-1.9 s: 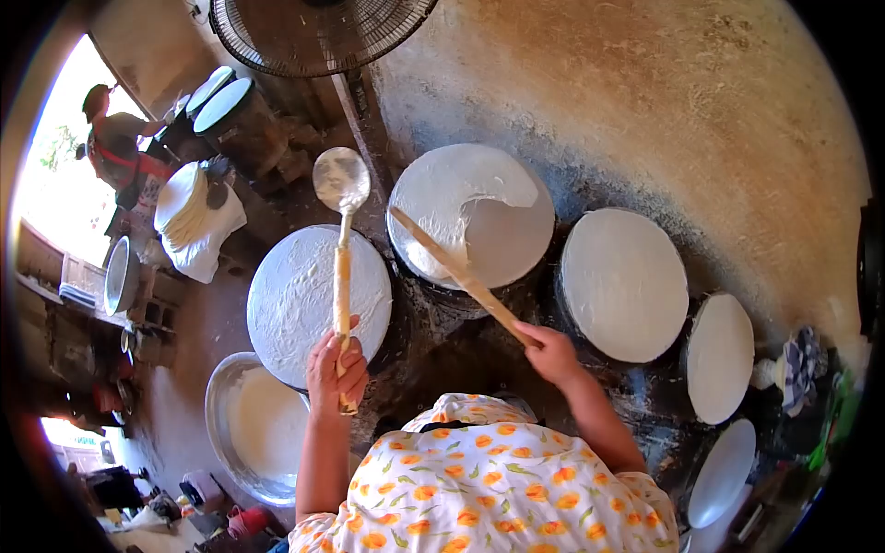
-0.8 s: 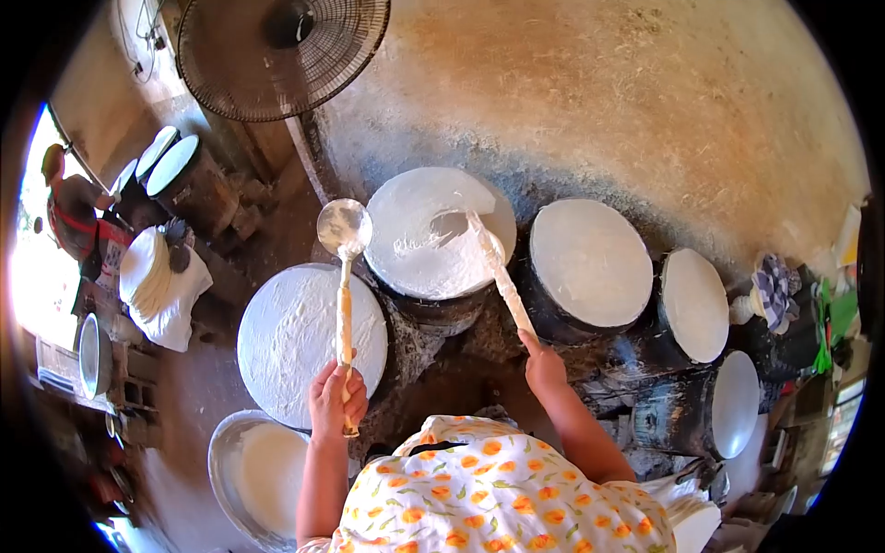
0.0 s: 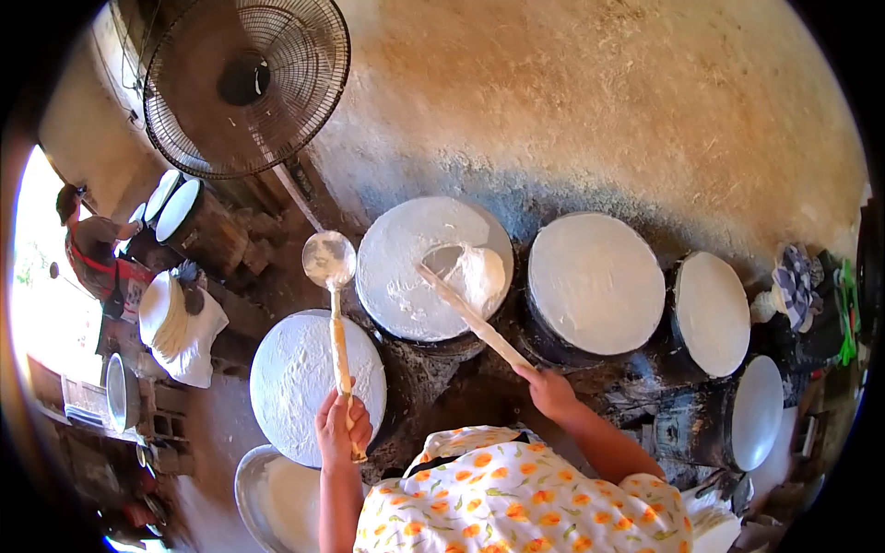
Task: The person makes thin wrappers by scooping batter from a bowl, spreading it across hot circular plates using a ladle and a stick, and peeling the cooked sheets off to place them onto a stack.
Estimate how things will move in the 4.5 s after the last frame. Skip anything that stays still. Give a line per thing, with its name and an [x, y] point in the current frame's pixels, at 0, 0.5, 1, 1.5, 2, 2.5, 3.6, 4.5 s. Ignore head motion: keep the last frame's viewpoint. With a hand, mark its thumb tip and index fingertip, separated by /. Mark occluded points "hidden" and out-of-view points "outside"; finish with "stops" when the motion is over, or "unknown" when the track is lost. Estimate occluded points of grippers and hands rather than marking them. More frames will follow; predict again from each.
metal ladle with wooden handle: [337, 335] [321, 355] [336, 355] [353, 348] [366, 347] [366, 319] [274, 402] [314, 516]
flat wooden spreading stick: [476, 322] [474, 242] [479, 250] [450, 271] [448, 292] [455, 311] [442, 331] [429, 282]
left hand: [340, 396]/[354, 383] [331, 415]/[342, 399] [343, 417]/[355, 402] [355, 407]/[368, 395] [365, 401]/[373, 401] [369, 358]/[373, 363] [280, 479]/[291, 451] [316, 528]/[320, 531]
right hand: [532, 384]/[517, 367] [513, 305]/[503, 284] [512, 306]/[502, 275] [503, 334]/[485, 306] [500, 343]/[481, 319] [533, 359]/[508, 338] [514, 381]/[492, 359] [493, 335]/[471, 312]

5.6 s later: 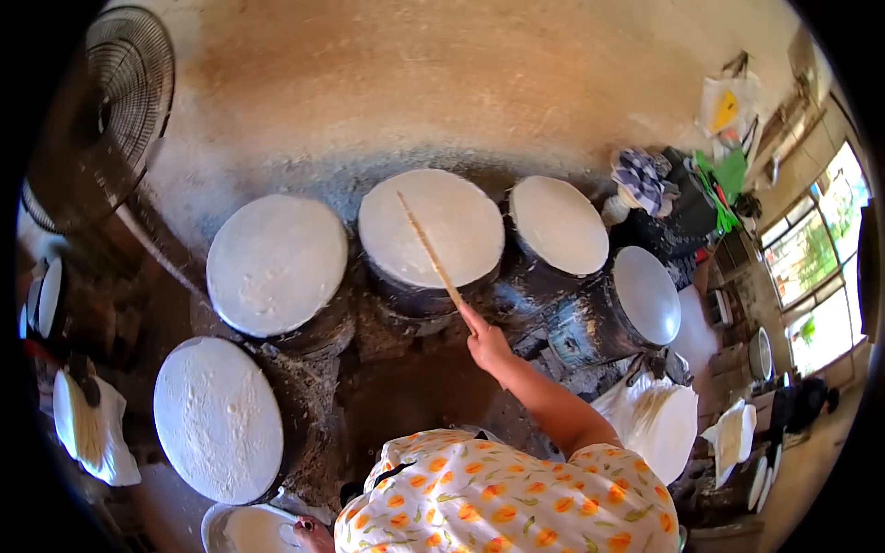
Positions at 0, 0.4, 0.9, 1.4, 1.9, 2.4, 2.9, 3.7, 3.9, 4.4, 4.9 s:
metal ladle with wooden handle: [295, 529] [306, 523] [302, 532] [297, 535] outside outside outside outside outside outside [493, 315]
flat wooden spreading stick: [434, 259] [462, 243] [483, 246] [289, 409] [279, 513] [277, 471] [276, 473] [275, 511] [277, 513] [284, 466] [536, 311]
left hand: [291, 515]/[294, 513] [332, 515]/[335, 514] [360, 549]/[363, 546] [294, 529]/[309, 510] outside outside outside outside outside outside [476, 361]/[483, 352]
right hand: [473, 336]/[463, 306] [507, 301]/[490, 276] [503, 297]/[502, 278] [388, 440]/[350, 431] [359, 498]/[330, 502] [380, 489]/[342, 489] [380, 466]/[345, 471] [363, 481]/[332, 493] [365, 485]/[335, 497] [402, 479]/[367, 479] [570, 402]/[572, 380]

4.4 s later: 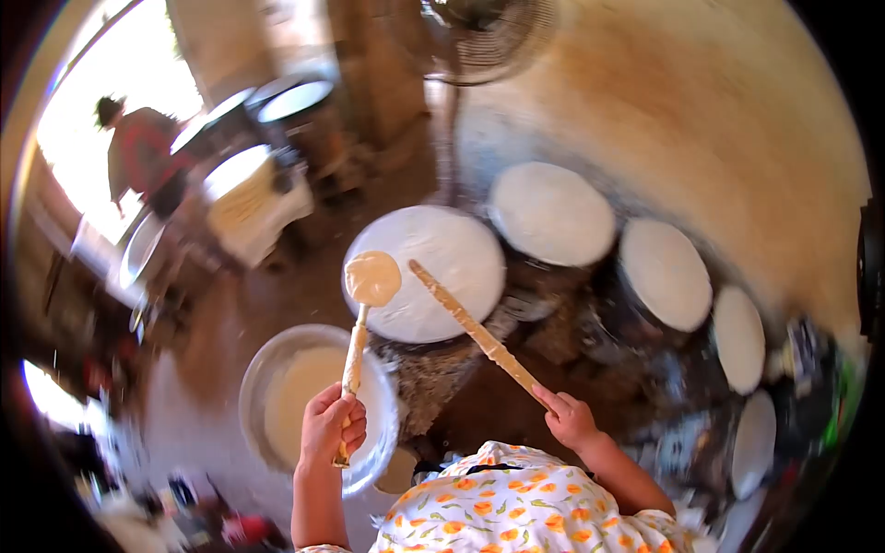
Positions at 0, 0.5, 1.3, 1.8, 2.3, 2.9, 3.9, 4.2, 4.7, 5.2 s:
metal ladle with wooden handle: [357, 353] [707, 322] [792, 432] [781, 440] [815, 411] [795, 407] [795, 384] [792, 387] [795, 375] [787, 378]
flat wooden spreading stick: [478, 333] [706, 367] [762, 469] [737, 490] [742, 488] [748, 486] [763, 436] [757, 450] [752, 440] [752, 443]
left hand: [353, 398]/[360, 393] [689, 338]/[690, 341] [778, 435]/[778, 435] [769, 426]/[776, 428] [801, 408]/[803, 408] [786, 396]/[784, 404] [782, 382]/[780, 385] [779, 386]/[778, 388] [784, 373]/[783, 380] [776, 379]/[774, 384]
right hand: [551, 411]/[537, 387] [677, 456]/[695, 434] [717, 499]/[739, 491] [698, 502]/[714, 502] [708, 501]/[721, 501] [717, 492]/[728, 492] [735, 463]/[746, 456] [728, 479]/[741, 469] [726, 485]/[737, 472] [729, 492]/[741, 476]

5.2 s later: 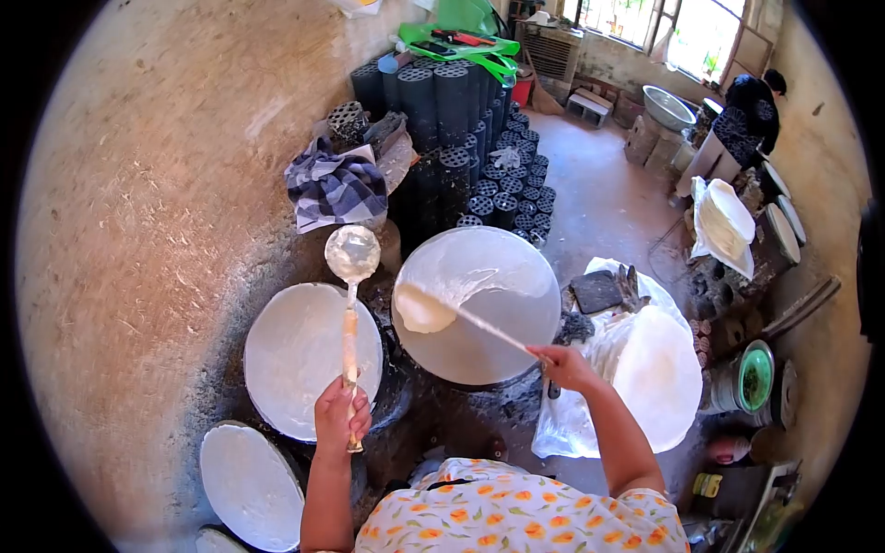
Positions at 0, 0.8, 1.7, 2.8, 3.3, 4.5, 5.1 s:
metal ladle with wooden handle: [350, 332] [352, 379] [313, 420] [314, 424] [349, 400] [404, 393] [397, 393]
flat wooden spreading stick: [473, 319] [487, 354] [484, 386] [451, 403] [490, 389] [520, 320] [490, 334]
left hand: [349, 388]/[360, 374] [362, 435]/[368, 421] [315, 471]/[324, 469] [314, 474]/[323, 478] [344, 457]/[354, 451] [387, 446]/[398, 438] [387, 439]/[392, 442]
right hand: [548, 368]/[527, 346] [587, 373]/[561, 363] [529, 462]/[514, 441] [498, 477]/[491, 459] [531, 462]/[519, 442] [539, 395]/[538, 366] [524, 395]/[514, 367]

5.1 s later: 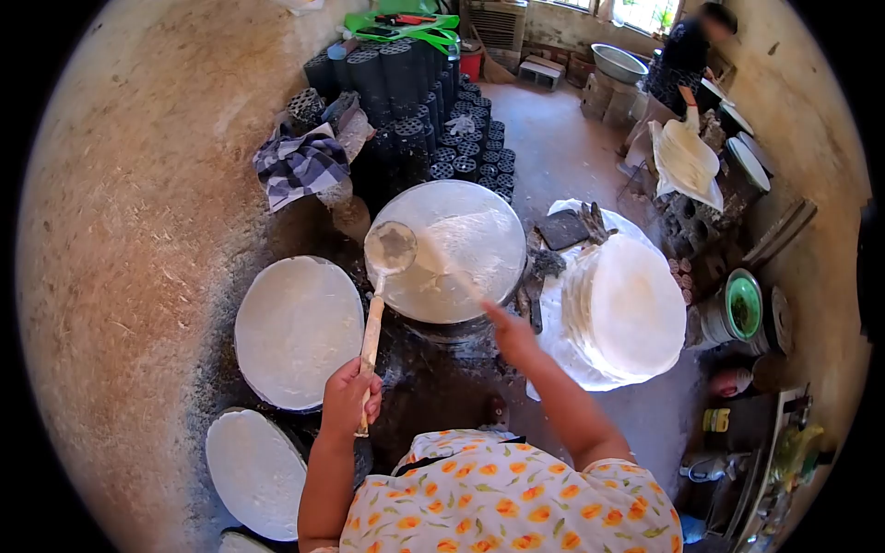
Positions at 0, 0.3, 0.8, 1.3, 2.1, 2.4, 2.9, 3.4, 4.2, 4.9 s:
metal ladle with wooden handle: [373, 325] [369, 315] [393, 319] [352, 357] [332, 362] [312, 374] [274, 398] [216, 477] outside outside
flat wooden spreading stick: [460, 274] [460, 248] [460, 292] [430, 224] [472, 295] [421, 334] [440, 291] [357, 306] [291, 507] [276, 479]
left hand: [371, 373]/[375, 375] [367, 358]/[371, 362] [394, 352]/[397, 356] [341, 403]/[354, 389] [320, 409]/[337, 396] [303, 418]/[320, 404] [269, 436]/[286, 426] [237, 523]/[243, 500] outside outside
right hand: [504, 329]/[488, 302] [510, 301]/[496, 277] [505, 369]/[491, 336] [498, 339]/[483, 307] [510, 364]/[494, 338] [499, 403]/[474, 382] [496, 360]/[481, 331] [439, 351]/[412, 330] [371, 504]/[339, 499] [346, 477]/[313, 474]

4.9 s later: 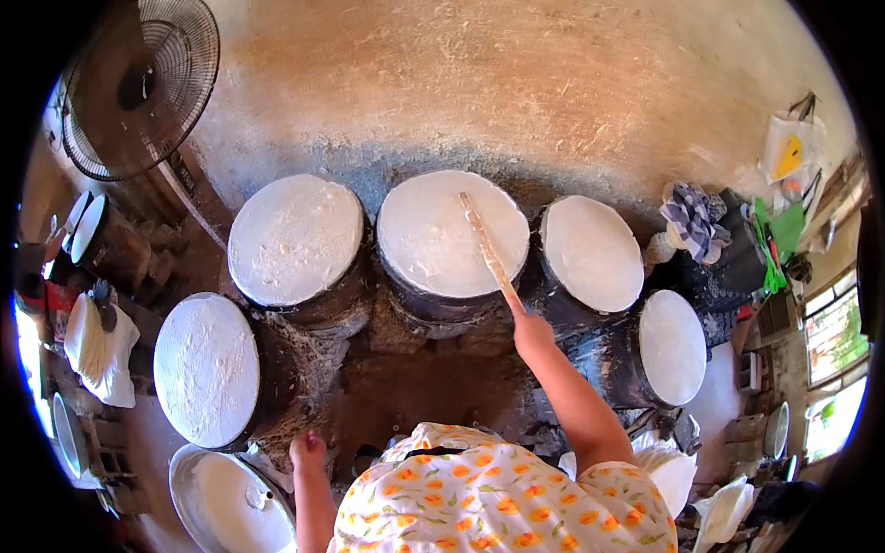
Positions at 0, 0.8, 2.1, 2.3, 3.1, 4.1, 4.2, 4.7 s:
flat wooden spreading stick: [491, 256] [484, 293] [584, 332] [589, 337] [580, 338] [631, 548] outside outside
thin round white wrapper: [452, 235] [452, 235] [452, 235] [461, 236] [470, 218] [742, 484] [712, 502] [651, 498]
left hand: [304, 431]/[305, 432] [391, 322]/[393, 316] [474, 183]/[480, 172] [476, 184]/[478, 177] [464, 167]/[457, 165] [736, 462]/[744, 460] [710, 498]/[716, 496] [615, 506]/[624, 507]
right hand: [523, 325]/[513, 293] [542, 354]/[525, 329] [574, 422]/[584, 394] [573, 427]/[584, 402] [575, 418]/[583, 393] outside outside outside

